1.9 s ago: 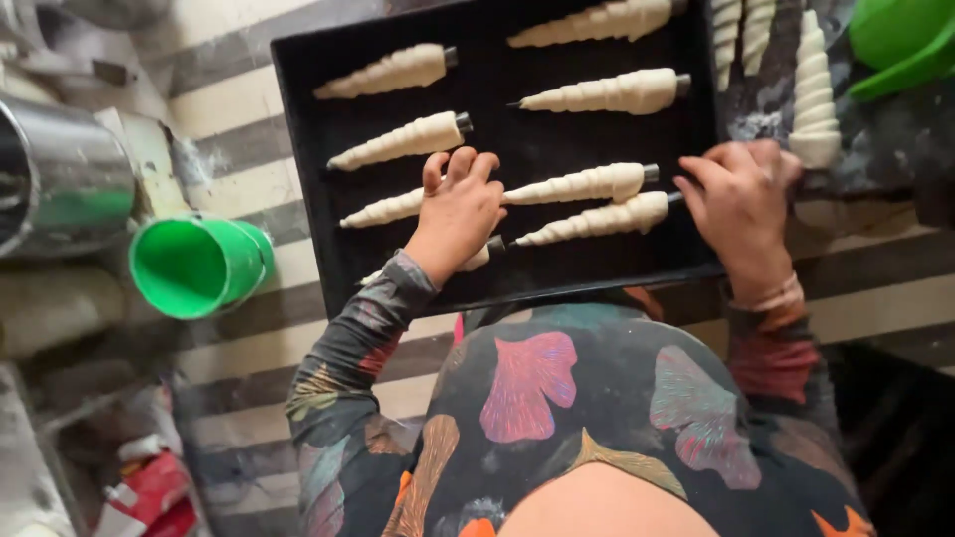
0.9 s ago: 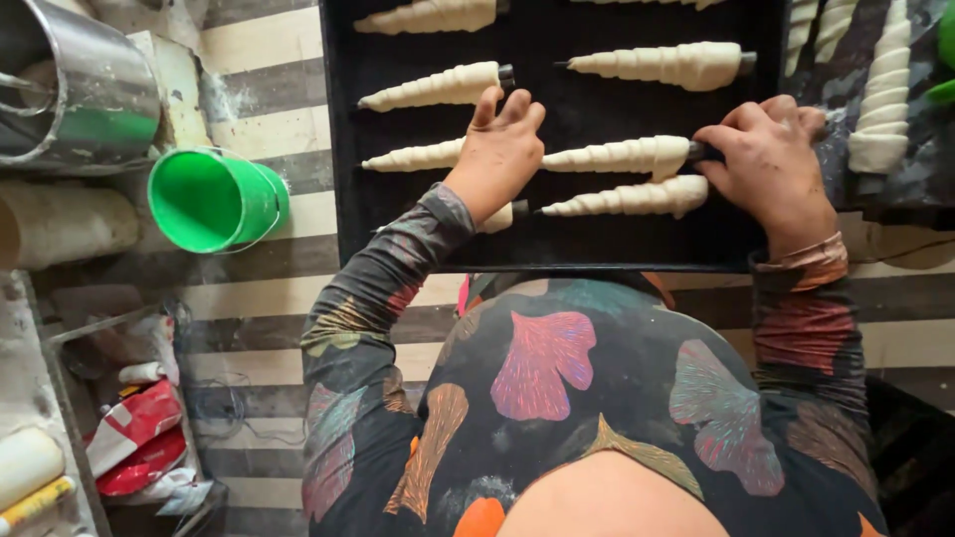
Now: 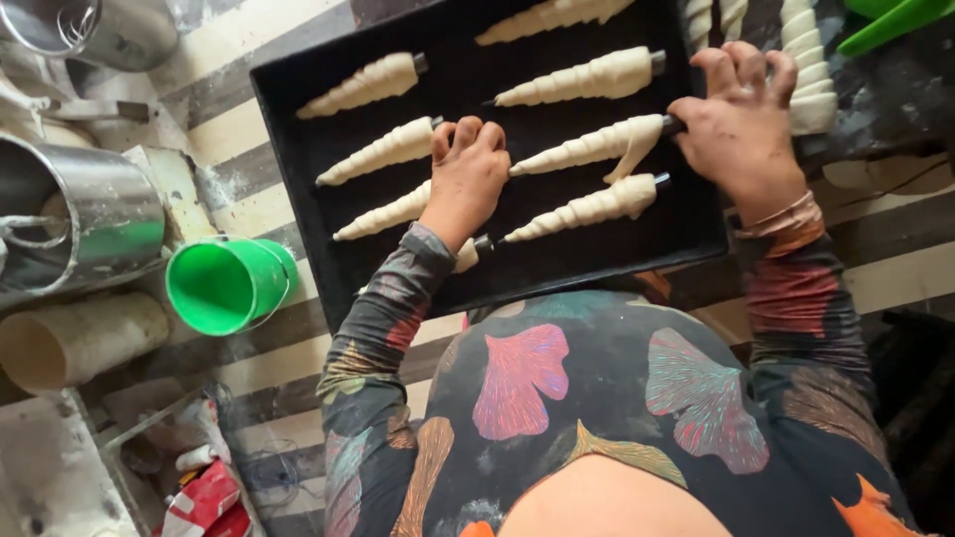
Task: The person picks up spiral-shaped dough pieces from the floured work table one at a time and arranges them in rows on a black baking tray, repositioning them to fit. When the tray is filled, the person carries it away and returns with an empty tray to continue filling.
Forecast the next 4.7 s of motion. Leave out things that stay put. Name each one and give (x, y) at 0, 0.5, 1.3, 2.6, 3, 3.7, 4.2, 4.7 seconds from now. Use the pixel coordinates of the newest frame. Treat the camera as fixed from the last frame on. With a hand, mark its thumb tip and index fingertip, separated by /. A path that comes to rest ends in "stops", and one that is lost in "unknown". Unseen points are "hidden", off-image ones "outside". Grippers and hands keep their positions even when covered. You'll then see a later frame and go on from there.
spiral dough cone: (597, 145) (597, 136) (601, 144) (612, 160) stops
spiral dough cone: (589, 209) (589, 209) (589, 209) (589, 209) (589, 209) (624, 214) (628, 218) (635, 226)
left hand: (502, 164)/(499, 165) (496, 158)/(489, 157) (503, 160)/(498, 159) (517, 167)/(513, 173) (507, 237)/(504, 188) (516, 244)/(518, 241) (525, 245)/(523, 241) (533, 256)/(531, 240)
right hand: (680, 139)/(682, 121) (688, 141)/(691, 116) (678, 150)/(685, 128) (686, 162)/(693, 150) (694, 197)/(695, 162) (701, 203)/(696, 192) (706, 208)/(701, 196) (706, 219)/(702, 207)

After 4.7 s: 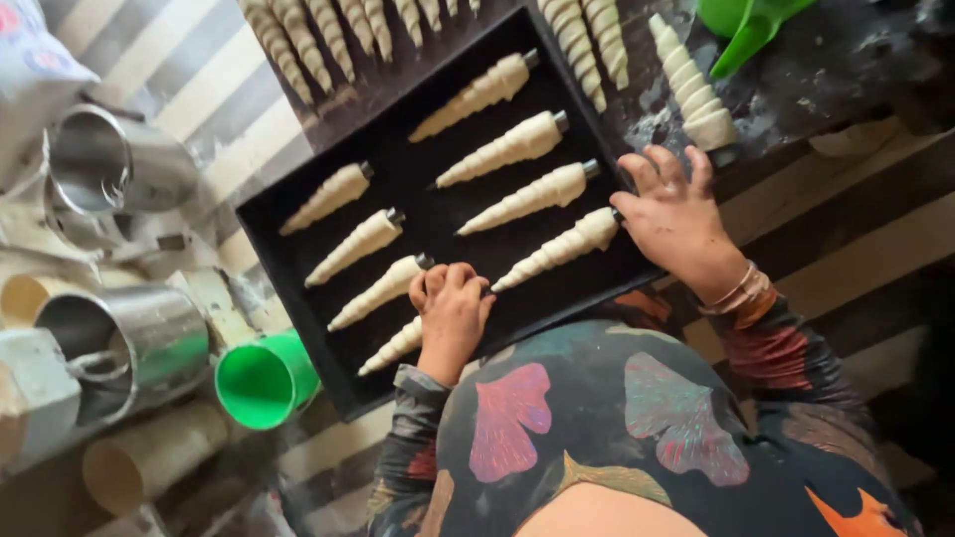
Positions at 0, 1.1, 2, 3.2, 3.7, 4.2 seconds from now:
black baking tray: (448, 216) (448, 216) (475, 175) (466, 146) (637, 185) outside
spiral dough cone: (531, 198) (531, 198) (548, 146) (574, 119) (786, 243) outside
spiral dough cone: (561, 249) (546, 268) (588, 191) (588, 169) (741, 305) outside
left hand: (493, 300)/(486, 286) (460, 314)/(438, 289) (354, 302)/(362, 278) unknown
right hand: (629, 218)/(623, 208) (612, 238)/(606, 195) (654, 132)/(672, 108) (659, 124)/(662, 85) (880, 340)/(925, 298) outside

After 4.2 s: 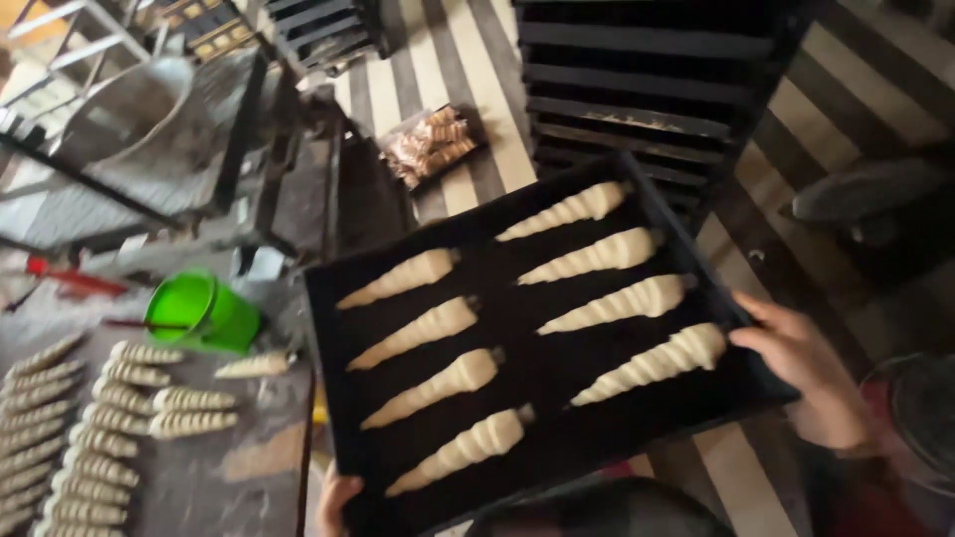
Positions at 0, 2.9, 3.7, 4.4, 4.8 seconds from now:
black baking tray: (530, 343) outside outside outside outside
spiral dough cone: (619, 304) outside outside outside hidden
spiral dough cone: (657, 362) outside outside hidden hidden
left hand: (362, 523)/(386, 470) outside outside outside (505, 78)/(508, 80)

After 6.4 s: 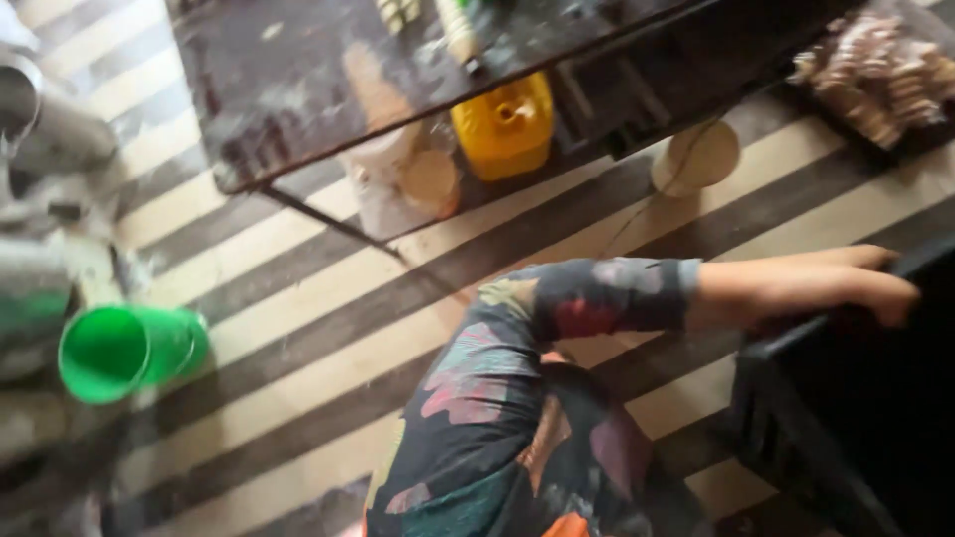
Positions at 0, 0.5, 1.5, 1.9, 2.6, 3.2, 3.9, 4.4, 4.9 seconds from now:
black baking tray: (873, 410) (515, 241) (390, 273) (406, 291) (430, 285) (378, 276) (374, 284) (372, 274) (376, 270)
left hand: (898, 298)/(907, 300) (402, 320)/(423, 266) (296, 366)/(295, 347) (292, 387)/(279, 361) (312, 393)/(308, 375) (250, 398)/(258, 382) (262, 447)/(251, 437) (258, 431)/(243, 420) (260, 424)/(248, 414)

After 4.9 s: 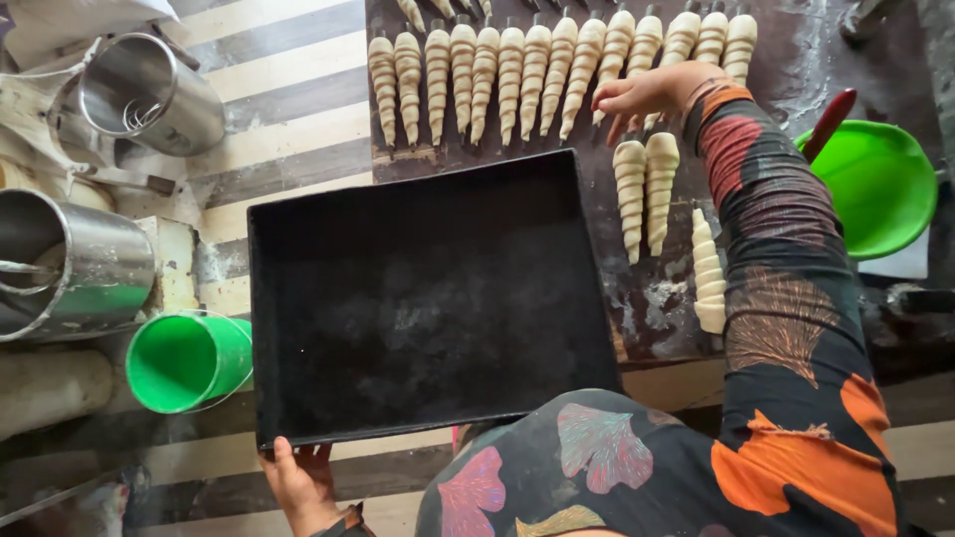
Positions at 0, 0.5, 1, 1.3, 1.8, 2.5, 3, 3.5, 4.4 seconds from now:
black baking tray: (433, 301) (425, 299) (422, 298) (419, 293) (426, 297) (443, 297) (426, 288) (425, 287) (453, 304)
spiral dough cone: (630, 194) (630, 194) (608, 236) (604, 224) (607, 239) (619, 242) (609, 237) (603, 233) (648, 259)
spiral dough cone: (660, 186) (660, 186) (646, 241) (642, 229) (644, 250) (660, 256) (649, 247) (642, 243) (687, 278)
left hand: (279, 441)/(264, 421) (277, 444)/(261, 425) (274, 441)/(258, 421) (280, 444)/(269, 419) (280, 444)/(267, 422) (298, 439)/(287, 414) (279, 436)/(266, 411) (282, 433)/(269, 408) (302, 424)/(289, 406)
right hand: (598, 110)/(591, 113) (586, 118)/(573, 113) (576, 142)/(567, 153) (565, 131)/(567, 157) (570, 153)/(576, 174) (573, 165)/(580, 176) (584, 150)/(590, 160) (605, 153)/(612, 163) (643, 182)/(665, 207)

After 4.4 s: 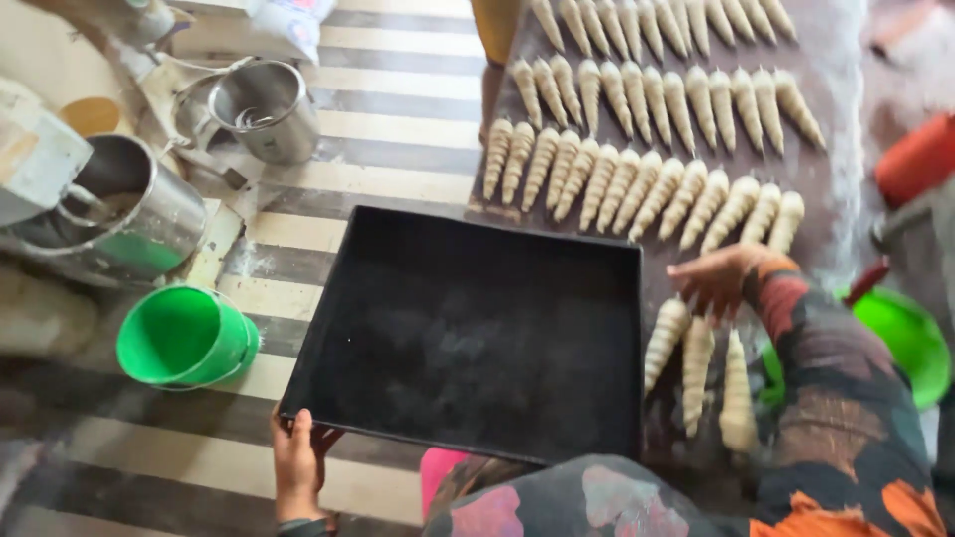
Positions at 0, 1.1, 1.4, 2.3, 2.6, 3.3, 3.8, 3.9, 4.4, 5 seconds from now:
black baking tray: (477, 336) (469, 332) (467, 323) (496, 334) (488, 331) (488, 360) (527, 328) (526, 326) (526, 326) (507, 324)
spiral dough cone: (664, 340) (683, 336) (699, 275) (460, 300) (437, 267) (441, 275) (463, 250) (454, 247) (459, 252) (451, 246)
spiral dough cone: (697, 365) (712, 345) (722, 278) (496, 288) (438, 291) (412, 310) (440, 297) (436, 297) (449, 294) (440, 282)
left hand: (303, 411)/(294, 391) (296, 409)/(284, 388) (300, 402)/(287, 385) (328, 340)/(338, 311) (335, 324)/(342, 288) (342, 363)/(345, 321) (359, 350)/(364, 305) (359, 349)/(364, 305) (356, 345)/(363, 302) (354, 336)/(362, 299)
right hand: (668, 272)/(682, 303) (697, 253)/(720, 290) (730, 170)/(757, 213) (496, 221)/(510, 260) (526, 245)/(507, 272) (521, 300)/(486, 301) (554, 272)/(518, 274) (548, 266)/(510, 272) (534, 280)/(518, 279) (654, 341)/(652, 329)

